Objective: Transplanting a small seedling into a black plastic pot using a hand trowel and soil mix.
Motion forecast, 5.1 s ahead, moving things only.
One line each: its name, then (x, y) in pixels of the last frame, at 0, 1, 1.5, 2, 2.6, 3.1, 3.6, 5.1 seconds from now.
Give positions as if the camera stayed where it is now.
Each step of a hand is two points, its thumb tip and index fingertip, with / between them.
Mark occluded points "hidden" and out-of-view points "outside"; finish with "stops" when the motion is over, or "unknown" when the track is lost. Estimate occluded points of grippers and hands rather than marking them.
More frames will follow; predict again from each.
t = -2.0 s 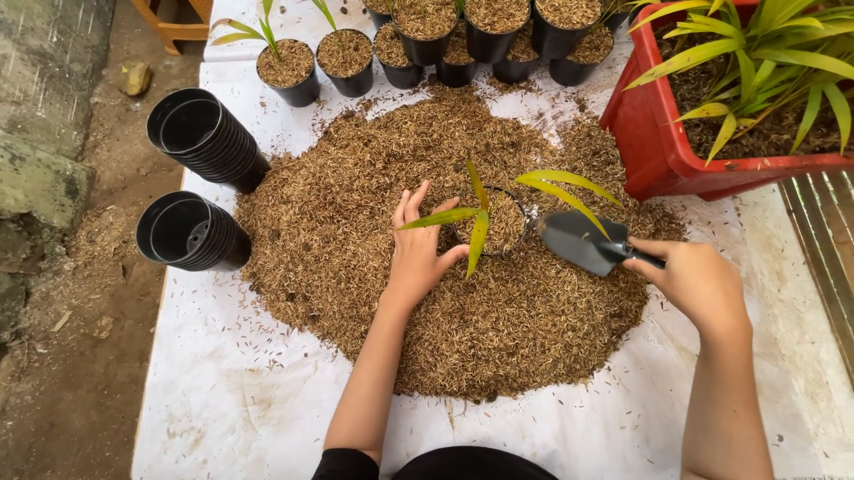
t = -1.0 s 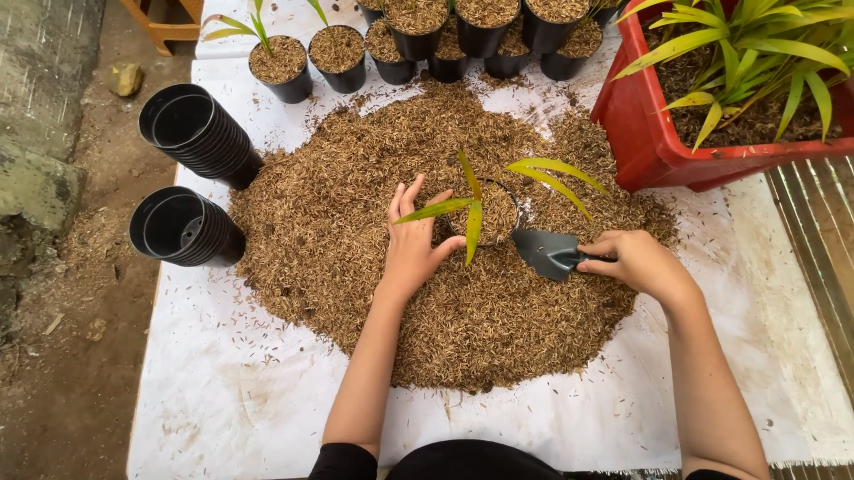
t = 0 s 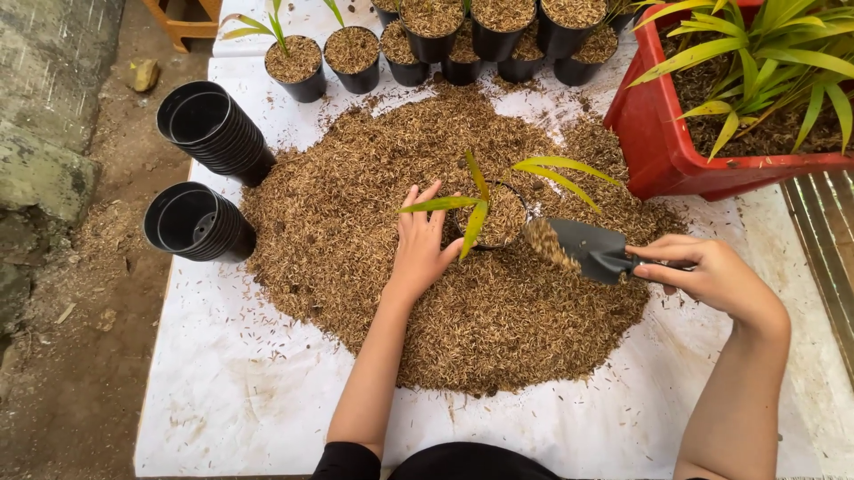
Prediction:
dark hand trowel: (608, 257) (580, 218) (577, 214) (572, 210) (551, 223) (549, 239) (560, 223) (598, 232)
right hand: (638, 272)/(621, 256) (598, 237)/(595, 216) (595, 231)/(595, 209) (593, 235)/(593, 203) (574, 254)/(564, 238) (569, 277)/(560, 260) (583, 251)/(577, 222) (644, 222)/(649, 215)

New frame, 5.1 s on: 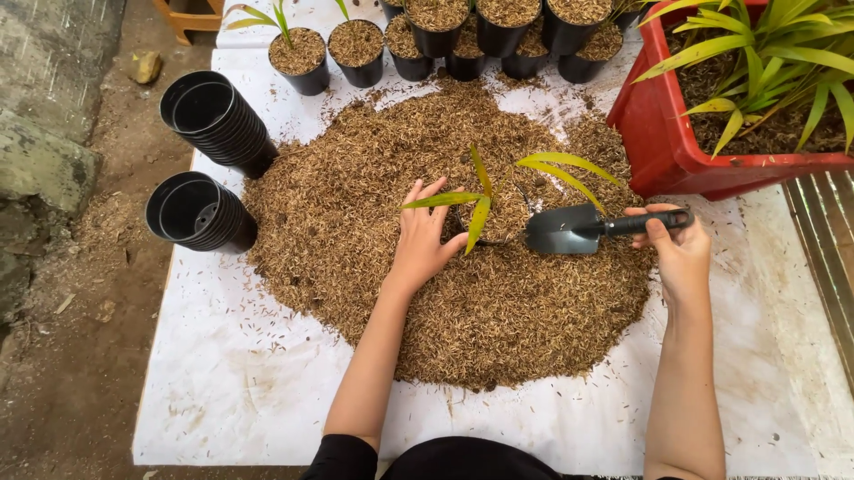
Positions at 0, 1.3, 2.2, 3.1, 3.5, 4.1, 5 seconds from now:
dark hand trowel: (600, 227) (593, 229) (584, 233) (567, 241) (559, 238) (579, 215) (572, 190)
left hand: (473, 238)/(459, 185) (473, 239)/(460, 187) (473, 235)/(466, 225) (456, 215)/(456, 198) (456, 216)/(457, 198) (456, 217)/(454, 203) (469, 236)/(458, 196)
right hand: (647, 217)/(652, 211) (653, 215)/(658, 215) (651, 236)/(652, 229) (638, 243)/(635, 242) (626, 238)/(626, 238) (637, 218)/(634, 216) (643, 193)/(626, 182)

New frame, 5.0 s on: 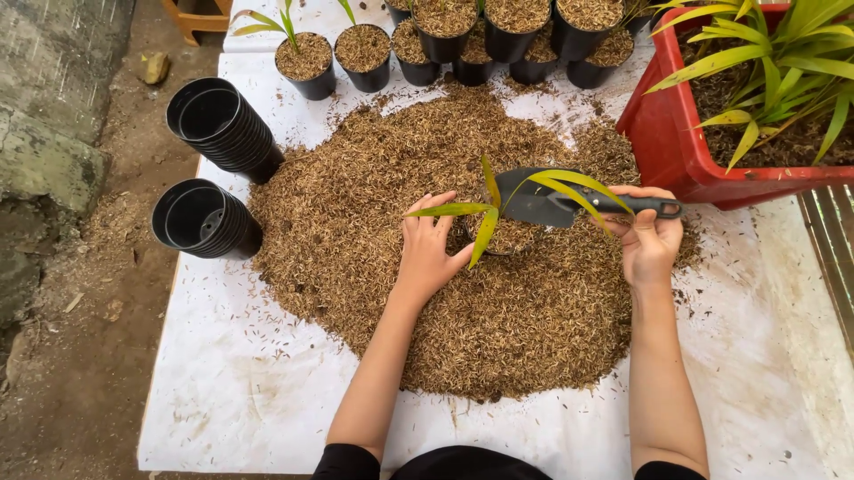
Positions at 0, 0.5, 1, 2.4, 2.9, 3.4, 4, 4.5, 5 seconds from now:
dark hand trowel: (582, 201) (580, 202) (582, 207) (589, 238) (587, 239) (631, 216) (593, 199) (595, 219) (627, 218)
right hand: (656, 206)/(638, 193) (656, 204)/(638, 192) (655, 213)/(639, 203) (667, 234)/(645, 227) (660, 235)/(641, 227) (701, 237)/(691, 226) (631, 221)/(632, 207) (654, 228)/(645, 217) (688, 231)/(677, 224)

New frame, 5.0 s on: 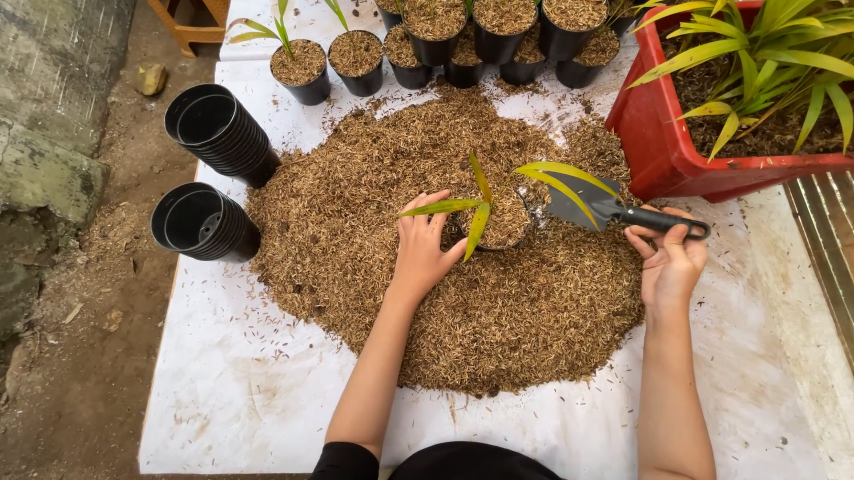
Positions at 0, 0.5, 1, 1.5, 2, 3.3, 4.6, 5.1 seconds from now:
dark hand trowel: (617, 211) (603, 237) (573, 248) (552, 258) (569, 262) (554, 239) stops
left hand: (470, 242)/(457, 204) (473, 241)/(456, 202) (455, 221)/(458, 201) (454, 222)/(459, 202) (454, 222)/(459, 207) (508, 259)/(489, 218) (502, 231)/(475, 182) (445, 239)/(452, 204)
right hand: (676, 221)/(666, 215) (678, 240)/(664, 231) (645, 244)/(643, 255) (609, 272)/(617, 271) (630, 275)/(633, 273) (520, 260)/(496, 212) (549, 231)/(505, 173) (491, 267)/(533, 193)

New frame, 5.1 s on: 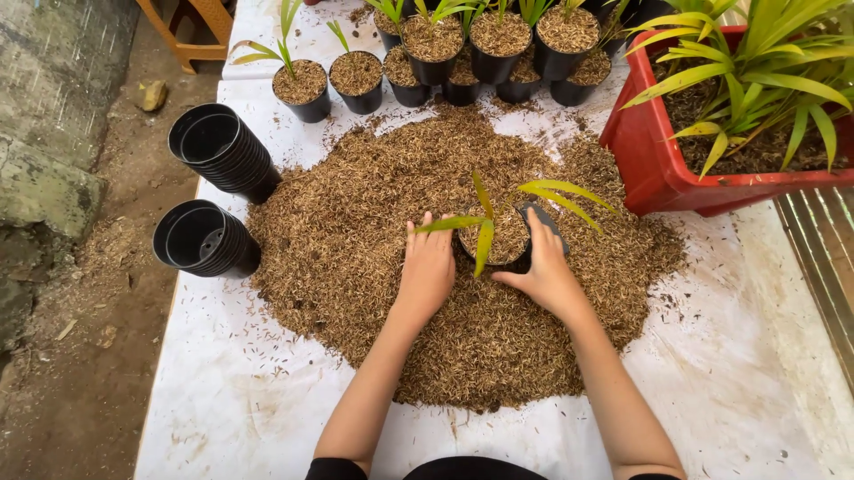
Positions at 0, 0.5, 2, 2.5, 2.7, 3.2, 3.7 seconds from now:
black plastic pot with seedling: (494, 240) (491, 235) (373, 62) (369, 49) stops
left hand: (444, 255)/(451, 220) (454, 258)/(453, 219) (396, 218)/(355, 188) stops
right hand: (491, 282)/(531, 210) (473, 268)/(523, 217) (350, 83)/(408, 53) (348, 66)/(405, 50) (345, 67)/(403, 49) (356, 76)/(402, 57) (359, 75)/(398, 61)

